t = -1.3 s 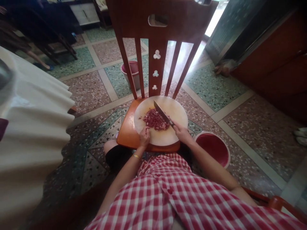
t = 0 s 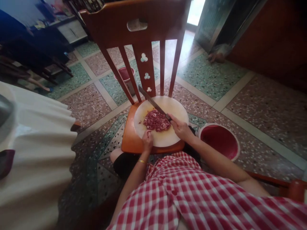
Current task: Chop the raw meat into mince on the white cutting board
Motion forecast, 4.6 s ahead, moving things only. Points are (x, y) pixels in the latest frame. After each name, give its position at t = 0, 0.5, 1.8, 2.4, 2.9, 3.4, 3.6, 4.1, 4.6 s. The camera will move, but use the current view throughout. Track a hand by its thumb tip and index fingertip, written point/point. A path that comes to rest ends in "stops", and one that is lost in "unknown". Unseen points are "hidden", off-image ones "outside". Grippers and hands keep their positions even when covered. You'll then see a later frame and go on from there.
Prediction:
steel cleaver with dark handle: (154, 103) (160, 116) (154, 99) (157, 117) (151, 111) (156, 104) (166, 98) (151, 118) (145, 112)
left hand: (149, 133)/(151, 131) (149, 133)/(151, 132) (150, 134)/(152, 132) (149, 133)/(151, 131) (145, 129)/(146, 126) unknown
right hand: (171, 124)/(168, 116) (172, 127)/(169, 121) (169, 122)/(167, 113) (168, 128)/(165, 121) (167, 136)/(165, 124) (173, 128)/(170, 117) (180, 124)/(179, 112) (165, 132)/(161, 123) (164, 133)/(160, 123)

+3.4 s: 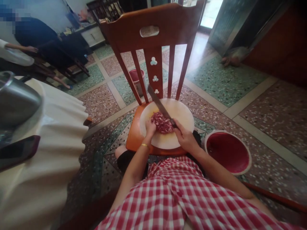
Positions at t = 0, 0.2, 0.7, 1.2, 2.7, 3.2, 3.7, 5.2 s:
steel cleaver with dark handle: (161, 106) (171, 101) (156, 119) (150, 113) (155, 126) (151, 124) (162, 117) (157, 121)
right hand: (176, 130)/(174, 120) (184, 128)/(183, 115) (168, 134)/(165, 125) (167, 135)/(164, 124) (167, 141)/(165, 132) (162, 136)/(160, 129) (173, 132)/(172, 125) (168, 132)/(165, 124)

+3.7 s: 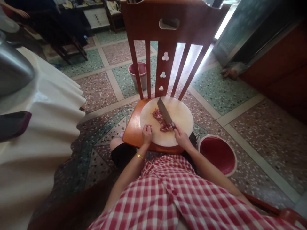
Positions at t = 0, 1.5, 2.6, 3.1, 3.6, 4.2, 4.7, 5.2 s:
steel cleaver with dark handle: (166, 114) (160, 117) (162, 106) (163, 117) (170, 123) (178, 131) (166, 114) (159, 116)

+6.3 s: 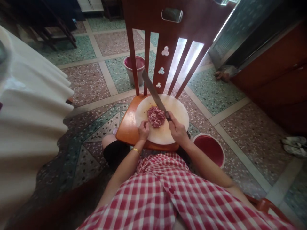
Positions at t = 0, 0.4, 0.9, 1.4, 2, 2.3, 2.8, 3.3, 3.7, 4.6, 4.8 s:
steel cleaver with dark handle: (156, 96) (157, 95) (156, 114) (158, 116) (155, 104) (155, 117) (151, 121) (161, 102) (157, 111) (160, 97) (159, 114)
left hand: (147, 124)/(149, 122) (147, 124)/(149, 122) (147, 124)/(149, 123) (147, 124)/(149, 123) (145, 124)/(147, 122) (138, 125)/(139, 123) (135, 129)/(136, 128) (150, 126)/(151, 124) stops
right hand: (168, 125)/(167, 114) (170, 124)/(169, 115) (167, 127)/(166, 119) (168, 128)/(166, 121) (170, 129)/(168, 120) (171, 135)/(169, 128) (167, 134)/(165, 127) (174, 122)/(174, 111) (166, 126)/(164, 118) (172, 123)/(171, 114) (170, 126)/(169, 118)

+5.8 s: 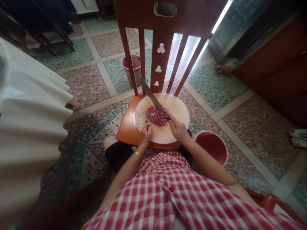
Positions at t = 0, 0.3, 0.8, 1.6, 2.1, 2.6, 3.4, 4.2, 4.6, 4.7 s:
steel cleaver with dark handle: (154, 100) (155, 111) (151, 106) (151, 105) (154, 120) (153, 116) (150, 112) (150, 115) (152, 119) (154, 123)
left hand: (150, 127)/(152, 126) (150, 127)/(152, 126) (150, 127)/(152, 126) (150, 127)/(151, 126) (146, 127)/(148, 126) (147, 127)/(149, 126) (146, 127)/(147, 126) (144, 128)/(145, 127) unknown
right hand: (168, 124)/(166, 115) (168, 126)/(165, 118) (167, 128)/(165, 119) (167, 127)/(164, 119) (166, 131)/(163, 124) (166, 128)/(164, 122) (167, 130)/(165, 122) (168, 133)/(165, 126) stops

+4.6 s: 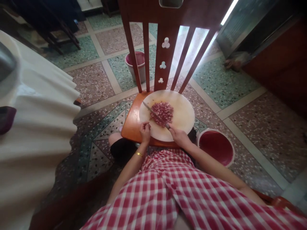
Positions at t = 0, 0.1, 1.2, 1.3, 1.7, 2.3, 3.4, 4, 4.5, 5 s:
steel cleaver with dark handle: (155, 116) (157, 120) (183, 111) (183, 110) (166, 111) (171, 84) (157, 101) (160, 115) (160, 110) (156, 100)
right hand: (171, 130)/(168, 123) (171, 130)/(168, 125) (194, 124)/(190, 125) (193, 123)/(190, 125) (177, 122)/(175, 116) (180, 122)/(181, 110) (173, 125)/(171, 115) (171, 128)/(169, 120) (172, 126)/(170, 117) (173, 126)/(171, 116)

